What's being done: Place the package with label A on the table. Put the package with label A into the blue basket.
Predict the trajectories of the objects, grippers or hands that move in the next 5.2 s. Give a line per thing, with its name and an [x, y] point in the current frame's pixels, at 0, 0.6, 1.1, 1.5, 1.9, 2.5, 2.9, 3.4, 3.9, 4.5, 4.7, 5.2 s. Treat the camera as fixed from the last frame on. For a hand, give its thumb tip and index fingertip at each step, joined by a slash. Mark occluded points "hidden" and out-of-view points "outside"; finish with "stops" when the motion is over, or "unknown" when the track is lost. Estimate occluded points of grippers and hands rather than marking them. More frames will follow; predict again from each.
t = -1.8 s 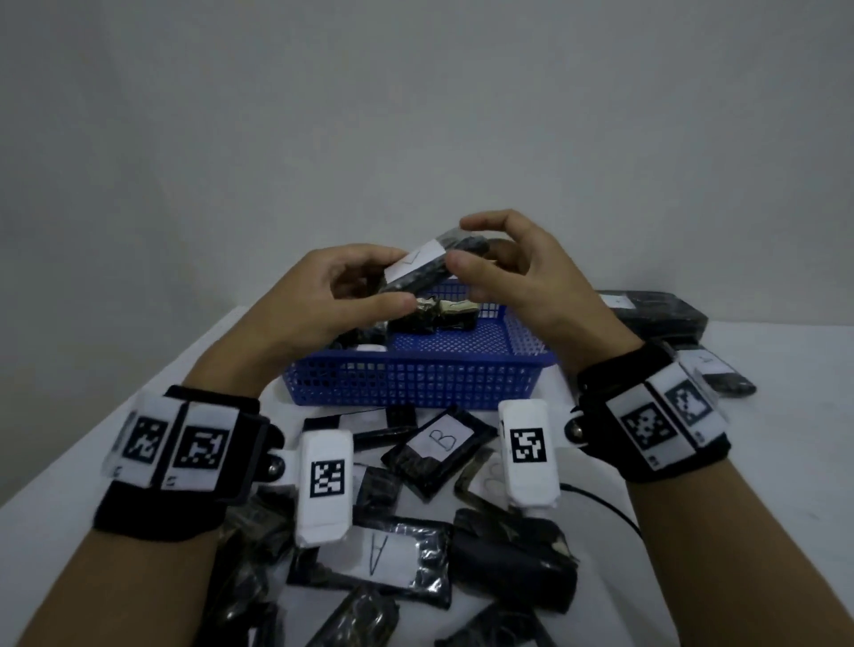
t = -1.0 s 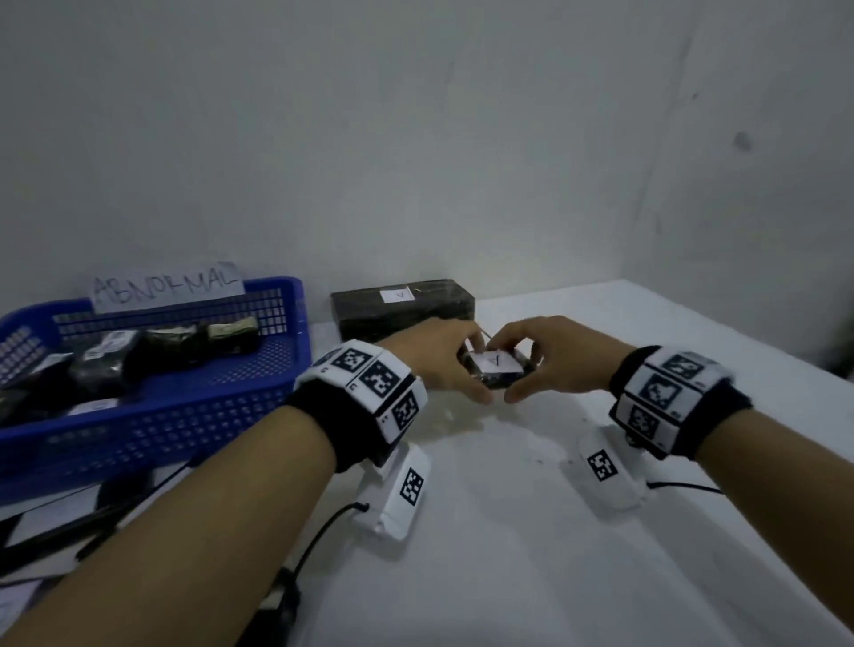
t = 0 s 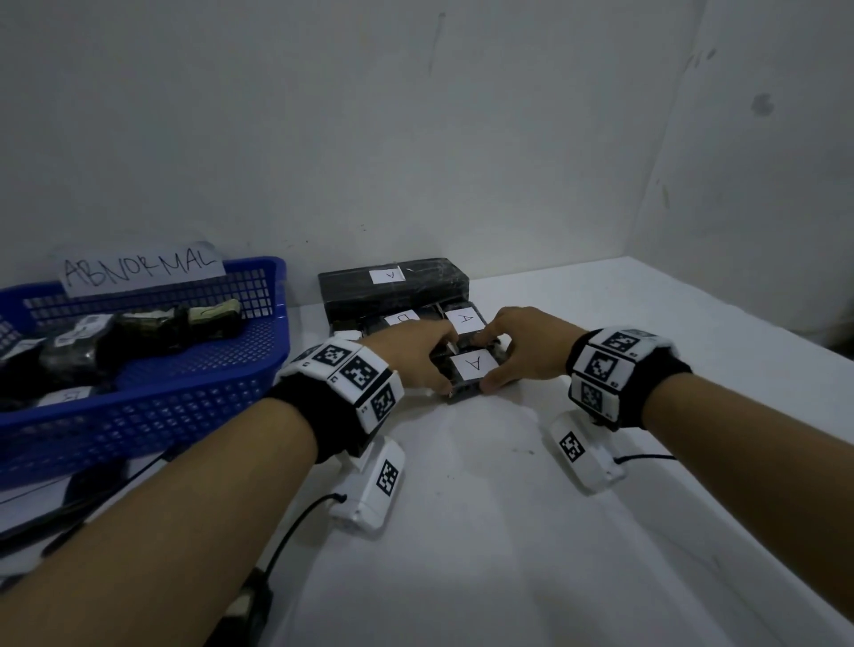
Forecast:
thick black package labelled A: outside outside outside [110, 480] outside outside outside outside outside outside outside outside
left hand: [451, 390]/[454, 342] [430, 369]/[432, 332] [152, 450]/[170, 459] [42, 539]/[90, 457] outside outside outside outside outside outside outside outside
right hand: [480, 387]/[477, 342] [466, 394]/[471, 339] [143, 638]/[198, 553] [109, 420]/[137, 469] outside outside outside [10, 284]/[17, 273] [6, 326]/[16, 278] outside outside outside

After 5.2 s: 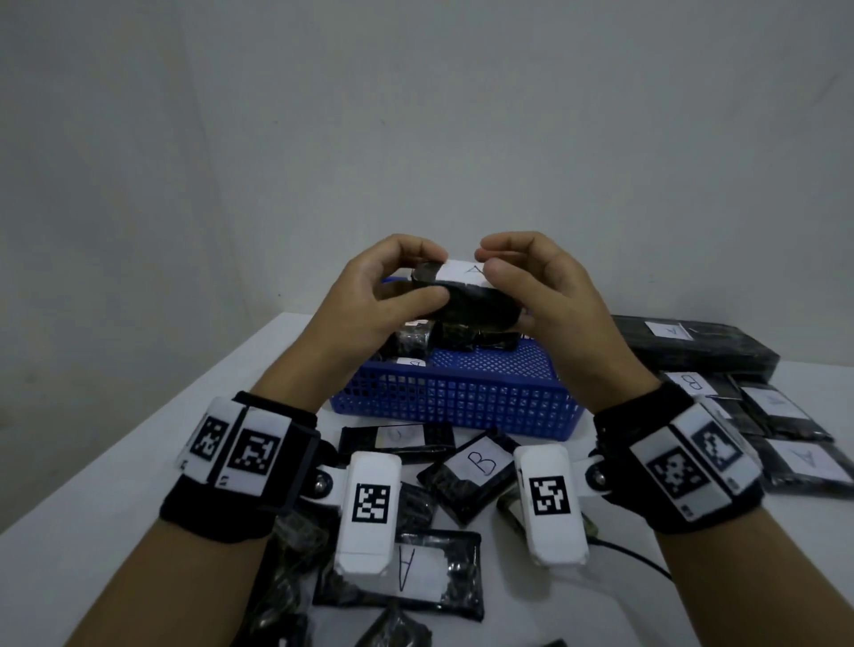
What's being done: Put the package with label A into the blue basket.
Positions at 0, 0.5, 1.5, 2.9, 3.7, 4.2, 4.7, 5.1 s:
thick black package labelled A: [464, 292] [473, 289] [469, 285] [480, 281] [528, 280] [534, 336] [532, 345] [532, 345]
left hand: [446, 291]/[446, 261] [444, 298]/[452, 254] [454, 273]/[462, 278] [444, 295]/[456, 270] [500, 261]/[489, 282] [505, 289]/[501, 308] [494, 273]/[494, 295] [424, 288]/[429, 308]
right hand: [484, 271]/[481, 253] [482, 293]/[492, 265] [459, 313]/[478, 238] [494, 285]/[471, 259] [523, 310]/[523, 251] [536, 348]/[531, 317] [532, 318]/[535, 311] [452, 328]/[457, 330]

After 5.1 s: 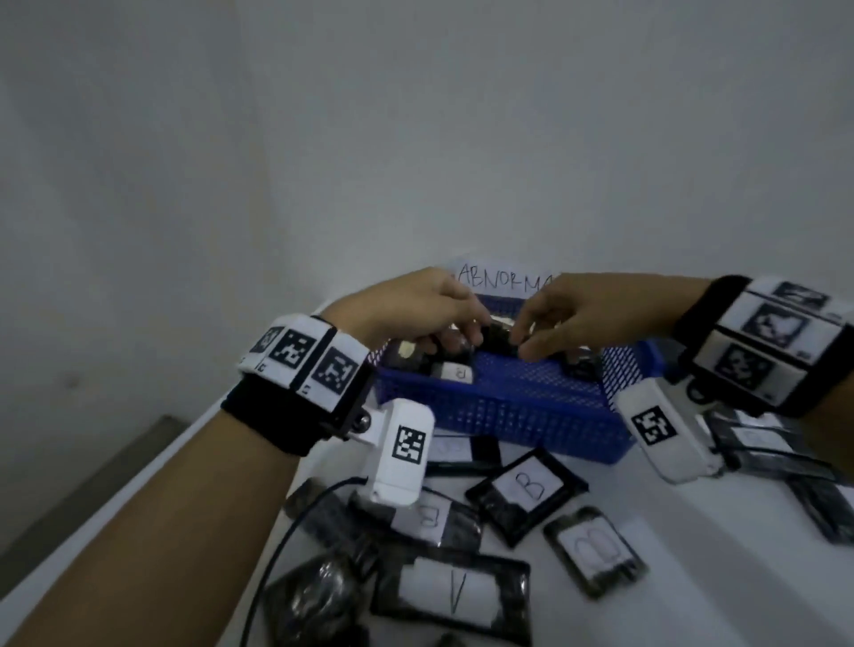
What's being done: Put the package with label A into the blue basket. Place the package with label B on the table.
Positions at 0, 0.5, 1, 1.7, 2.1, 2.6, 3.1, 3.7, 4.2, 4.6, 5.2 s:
long shiny package labelled B: [427, 518] [427, 518] [497, 343] [522, 342] [535, 333] [533, 338] [546, 329] [537, 343] [548, 348] [548, 344] [548, 353]
left hand: [485, 309]/[487, 327] [400, 448]/[408, 444] [448, 337]/[441, 316] [500, 328]/[484, 323] [503, 337]/[499, 288] [494, 301]/[503, 311] [502, 326]/[497, 290] [497, 325]/[502, 297] [520, 325]/[537, 350] [526, 386]/[528, 337] [508, 351]/[545, 310]
right hand: [512, 355]/[515, 354] [426, 539]/[441, 498] [517, 335]/[507, 330] [555, 327]/[559, 344] [573, 330]/[576, 293] [562, 328]/[570, 307] [558, 347]/[575, 312] [560, 332]/[570, 311] [517, 394]/[548, 298] [547, 333]/[576, 280] [549, 368]/[554, 288]

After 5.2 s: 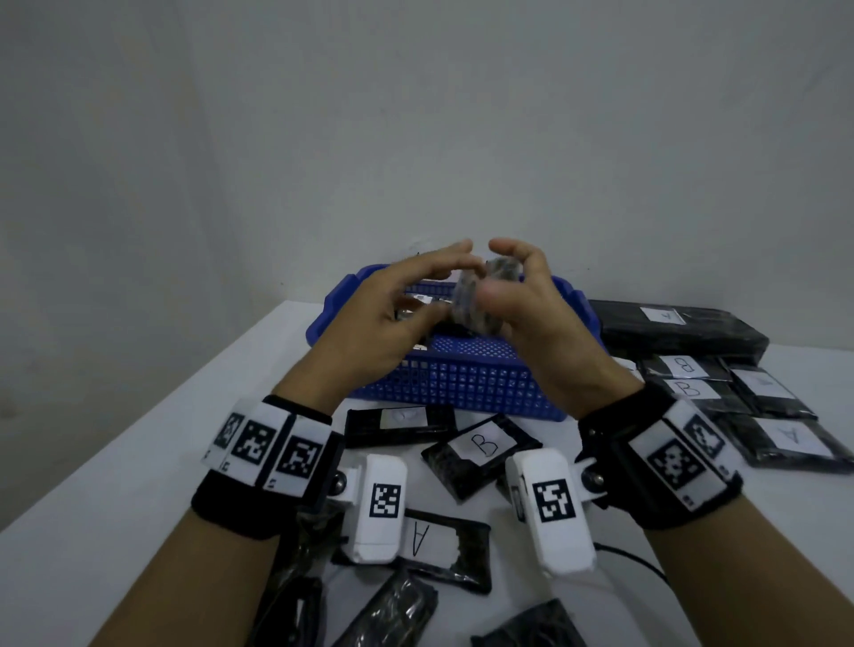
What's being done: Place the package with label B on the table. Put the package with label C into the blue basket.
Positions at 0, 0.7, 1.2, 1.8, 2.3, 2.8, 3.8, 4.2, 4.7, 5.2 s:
long shiny package labelled B: [480, 296] [478, 305] [467, 302] [659, 332] [698, 429] [677, 435] hidden hidden hidden hidden
small camouflage package with red-lettered label: [520, 492] [520, 492] [520, 492] [520, 492] hidden hidden [522, 430] [466, 274] [466, 274] [472, 266]
left hand: [447, 303]/[476, 258] [467, 336]/[481, 281] [440, 290]/[456, 287] [642, 304]/[644, 309] [681, 456]/[675, 405] [643, 450]/[642, 413] [509, 379]/[504, 391] [456, 261]/[461, 242] [455, 257]/[457, 241] [463, 267]/[470, 248]
right hand: [476, 298]/[485, 243] [491, 261]/[504, 242] [514, 259]/[511, 251] [671, 367]/[661, 315] [716, 463]/[700, 415] [694, 468]/[687, 415] [541, 447]/[540, 417] [484, 269]/[486, 250] [466, 280]/[478, 254] [490, 247]/[474, 264]

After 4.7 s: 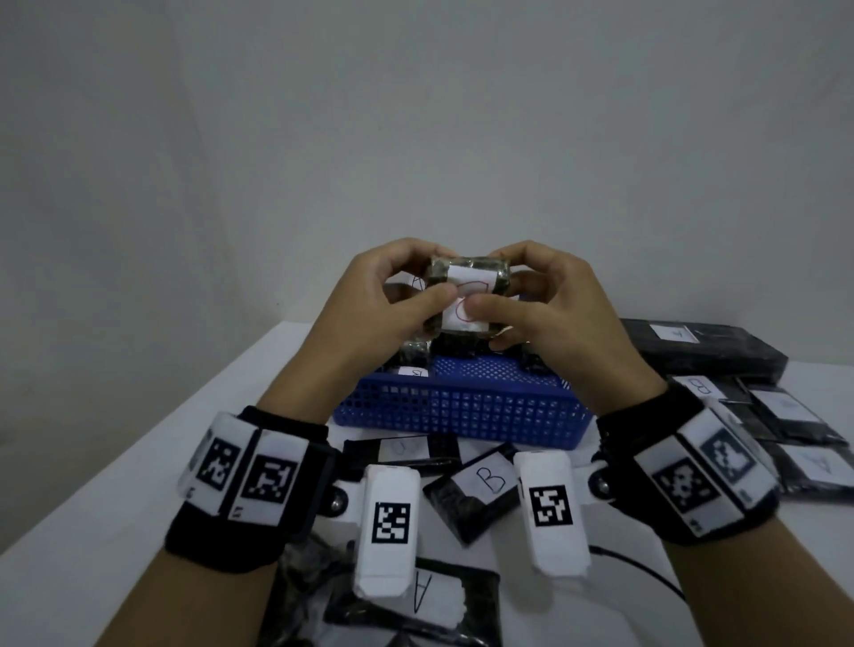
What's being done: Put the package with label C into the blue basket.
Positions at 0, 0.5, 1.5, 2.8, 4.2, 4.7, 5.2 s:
small camouflage package with red-lettered label: [467, 295] [473, 287] [477, 289] [480, 279] [473, 277] [492, 280] [491, 281]
left hand: [455, 281]/[457, 263] [464, 292]/[471, 272] [461, 307]/[453, 263] [459, 292]/[455, 250] [480, 318]/[466, 274] [473, 301]/[477, 274] [484, 331]/[482, 280]
right hand: [467, 305]/[479, 276] [492, 271]/[476, 287] [490, 291]/[492, 278] [498, 276]/[510, 241] [485, 281]/[486, 257] [496, 271]/[503, 244] [505, 262]/[497, 255]

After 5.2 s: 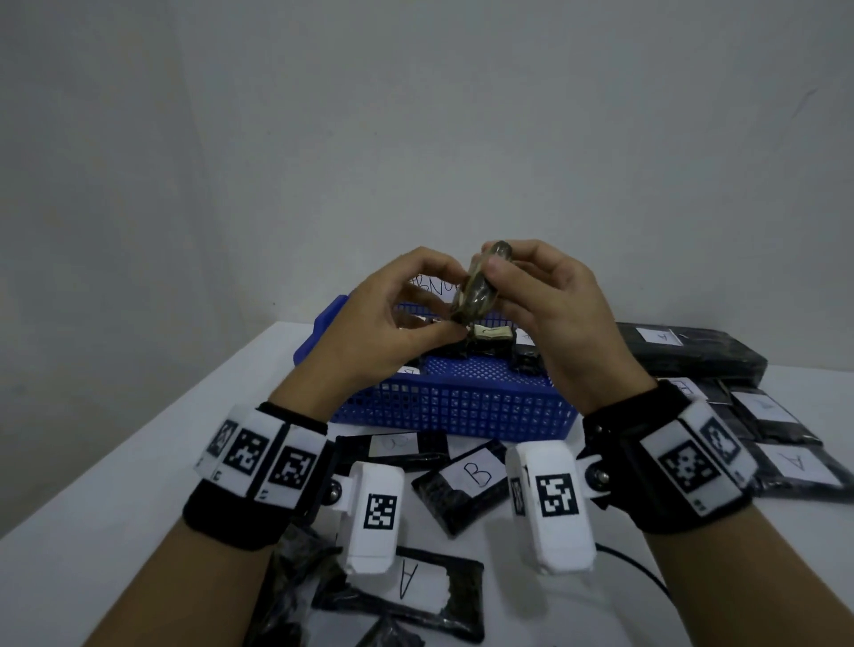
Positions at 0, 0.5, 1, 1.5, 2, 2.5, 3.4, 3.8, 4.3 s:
small camouflage package with red-lettered label: [480, 283] [467, 288] [445, 270] [456, 278] [458, 305] [447, 328] [440, 357] [446, 358] [439, 359]
left hand: [470, 329]/[468, 280] [430, 291]/[446, 269] [418, 271]/[431, 252] [438, 281]/[444, 258] [436, 278]/[448, 273] [398, 299]/[396, 325] [399, 304]/[400, 332] [396, 297]/[398, 326] [413, 293]/[416, 331]
right hand: [491, 262]/[484, 256] [492, 260]/[467, 271] [471, 271]/[449, 266] [448, 307]/[470, 261] [459, 328]/[451, 284] [459, 334]/[446, 312] [432, 382]/[429, 370] [435, 366]/[431, 365] [478, 466]/[462, 431]

